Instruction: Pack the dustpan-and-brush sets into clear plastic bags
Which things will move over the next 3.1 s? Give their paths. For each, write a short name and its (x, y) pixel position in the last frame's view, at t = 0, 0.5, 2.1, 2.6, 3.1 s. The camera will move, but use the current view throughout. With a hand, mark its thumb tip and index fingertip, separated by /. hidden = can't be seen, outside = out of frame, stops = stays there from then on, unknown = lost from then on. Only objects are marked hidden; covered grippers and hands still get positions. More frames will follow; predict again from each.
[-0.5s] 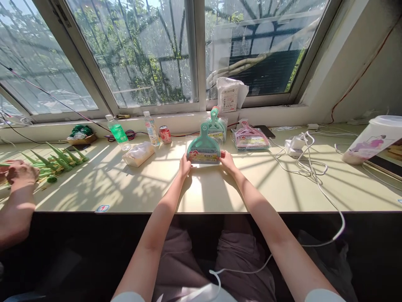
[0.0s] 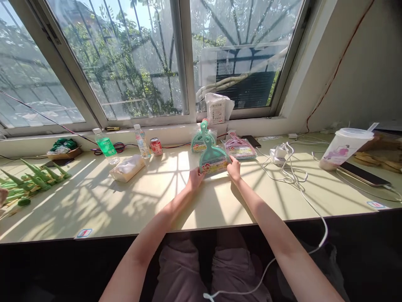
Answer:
bagged teal dustpan-and-brush set: (214, 161) (239, 144) (238, 145) (238, 146) (241, 148)
bagged green dustpan-and-brush set: (202, 141) (202, 141) (202, 141) (203, 149) (195, 167)
left hand: (205, 171)/(202, 174) (229, 150)/(223, 143) (230, 148)/(226, 143) (190, 153)/(188, 154) (181, 164)/(180, 165)
right hand: (227, 163)/(224, 156) (253, 146)/(253, 140) (236, 150)/(237, 152) (237, 149)/(238, 153) (233, 156)/(231, 157)

